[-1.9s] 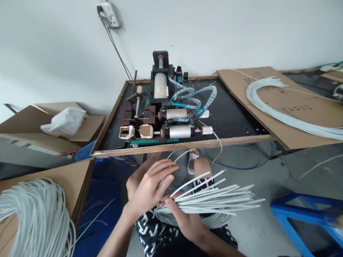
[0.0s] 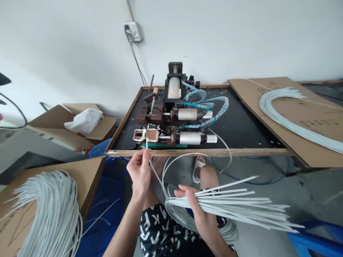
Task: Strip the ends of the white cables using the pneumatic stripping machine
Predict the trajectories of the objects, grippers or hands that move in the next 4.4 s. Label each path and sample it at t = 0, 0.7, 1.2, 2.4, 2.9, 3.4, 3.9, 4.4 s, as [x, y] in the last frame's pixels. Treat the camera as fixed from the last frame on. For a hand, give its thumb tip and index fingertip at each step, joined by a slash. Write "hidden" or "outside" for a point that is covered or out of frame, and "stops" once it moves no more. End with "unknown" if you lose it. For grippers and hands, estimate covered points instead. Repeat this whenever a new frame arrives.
bundle of white cables: [214, 204] [203, 206] [204, 213] [212, 210] [213, 206] [213, 206] [212, 216] [213, 205]
single white cable: [152, 166] [185, 184] [168, 172] hidden hidden hidden hidden hidden
single white cable: hidden hidden hidden [152, 172] [153, 168] [153, 167] [181, 161] hidden
single white cable: hidden hidden hidden [198, 181] [205, 177] [204, 177] [184, 182] [150, 176]
left hand: [149, 149]/[152, 154] [185, 187]/[186, 195] [174, 174]/[174, 167] [150, 153]/[155, 161] [149, 144]/[154, 149] [150, 144]/[154, 147] [179, 180]/[185, 166] [148, 154]/[155, 157]
right hand: [188, 190]/[179, 188] [170, 201]/[165, 199] [174, 201]/[163, 212] [184, 197]/[175, 202] [188, 192]/[180, 194] [189, 193]/[180, 196] [173, 205]/[164, 214] [186, 193]/[176, 192]

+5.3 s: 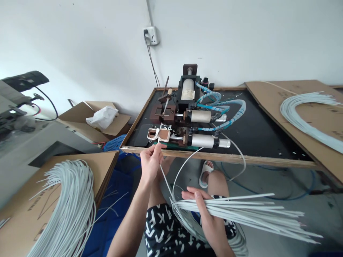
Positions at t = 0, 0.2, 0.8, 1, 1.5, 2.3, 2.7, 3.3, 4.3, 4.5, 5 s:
bundle of white cables: [225, 210] [220, 210] [218, 210] [216, 209] [212, 203] [225, 205] [223, 201] [216, 198] [212, 207] [219, 205] [226, 205]
single white cable: [162, 170] [162, 170] [193, 182] [184, 170] hidden hidden hidden hidden hidden hidden hidden
single white cable: hidden hidden hidden hidden [192, 176] [162, 166] [164, 167] [166, 163] hidden hidden hidden
single white cable: hidden hidden hidden hidden hidden hidden hidden hidden [188, 177] [166, 173] [166, 165]
left hand: [162, 142]/[166, 147] [162, 145]/[167, 148] [192, 186]/[196, 179] [187, 173]/[192, 167] [192, 181]/[192, 190] [161, 154]/[165, 159] [161, 151]/[163, 157] [164, 153]/[163, 158] [189, 179]/[190, 188] [165, 154]/[169, 157] [163, 143]/[168, 147]
right hand: [198, 191]/[188, 190] [196, 192]/[186, 191] [189, 197]/[179, 198] [189, 197]/[178, 198] [186, 194]/[176, 191] [199, 189]/[187, 186] [196, 184]/[185, 182] [189, 183]/[176, 180] [179, 198]/[169, 200] [190, 192]/[179, 190] [197, 186]/[186, 185]

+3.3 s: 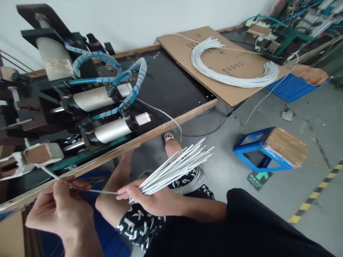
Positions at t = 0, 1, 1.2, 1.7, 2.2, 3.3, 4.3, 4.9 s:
bundle of white cables: [163, 177] [162, 188] [167, 182] [171, 178] [170, 178] [162, 193] [167, 189] [170, 192]
single white cable: hidden [123, 184] [91, 201] [89, 191] [87, 192] [138, 167] hidden hidden
single white cable: hidden hidden hidden hidden hidden hidden [107, 185] [83, 192]
left hand: [73, 181]/[77, 187] [123, 187]/[132, 191] [72, 182]/[88, 177] [61, 170]/[80, 166] [54, 170]/[75, 168] [143, 176]/[142, 166] [107, 189]/[118, 181] [64, 174]/[77, 168]
right hand: [125, 190]/[112, 196] [123, 212]/[115, 222] [135, 193]/[127, 198] [139, 183]/[133, 187] [139, 183]/[133, 187] [123, 215]/[113, 224] [132, 202]/[128, 208] [138, 198]/[132, 199]

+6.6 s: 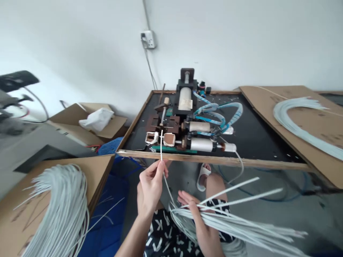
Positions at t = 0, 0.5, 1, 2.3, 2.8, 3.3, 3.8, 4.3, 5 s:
bundle of white cables: [220, 222] [216, 218] [220, 220] [213, 221] [218, 247] [212, 226] [213, 221] [225, 224] [226, 223]
single white cable: [163, 175] [162, 173] [162, 172] [195, 181] [186, 184] hidden hidden hidden hidden
single white cable: hidden hidden hidden hidden hidden hidden [197, 189] [162, 176] [162, 173]
left hand: [164, 162]/[168, 168] [161, 153]/[165, 159] [160, 153]/[164, 157] [200, 184]/[197, 198] [185, 185]/[184, 184] [190, 188]/[196, 173] [194, 191]/[195, 201] [159, 159]/[163, 164] [159, 155]/[163, 164]
right hand: [190, 201]/[179, 193] [195, 199]/[182, 192] [192, 199]/[181, 193] [181, 207]/[177, 215] [185, 219]/[175, 208] [179, 210]/[167, 211] [179, 205]/[172, 208] [197, 200]/[190, 224] [195, 197]/[189, 223]

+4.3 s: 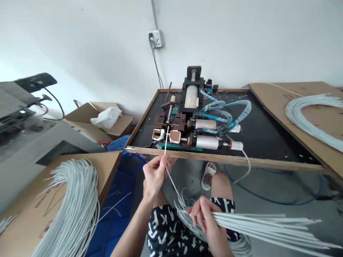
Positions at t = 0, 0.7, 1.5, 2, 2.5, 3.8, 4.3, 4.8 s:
bundle of white cables: [230, 221] [232, 220] [225, 219] [213, 205] [215, 216] [228, 227] [230, 222] [230, 222]
single white cable: [168, 171] [168, 168] [186, 178] hidden hidden hidden hidden hidden
left hand: [166, 155]/[169, 161] [166, 151]/[169, 160] [184, 178]/[188, 178] [216, 199]/[204, 212] [204, 179]/[202, 193] [167, 151]/[169, 154] [165, 143]/[169, 146] [164, 143]/[167, 145]
right hand: [202, 196]/[195, 219] [201, 193]/[194, 217] [188, 195]/[187, 229] [174, 207]/[187, 238] [192, 203]/[184, 216] [208, 204]/[194, 204] [211, 200]/[197, 200] [210, 199]/[194, 201]

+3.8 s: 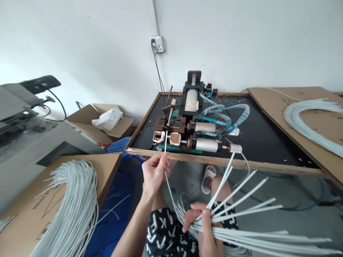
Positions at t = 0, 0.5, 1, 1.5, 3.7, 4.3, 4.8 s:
bundle of white cables: [228, 231] [230, 226] [230, 225] [223, 222] hidden [222, 230] [218, 230]
single white cable: [166, 173] [168, 171] [168, 169] [192, 182] hidden hidden hidden
single white cable: hidden hidden hidden hidden [169, 166] [196, 184] hidden
left hand: [167, 153]/[170, 156] [166, 146]/[169, 148] [165, 145]/[168, 148] [187, 184]/[192, 183] [165, 143]/[168, 151] [194, 186]/[197, 188] [209, 190]/[206, 201]
right hand: [208, 206]/[194, 207] [211, 203]/[196, 203] [209, 202]/[194, 203] [200, 203]/[184, 207] unknown

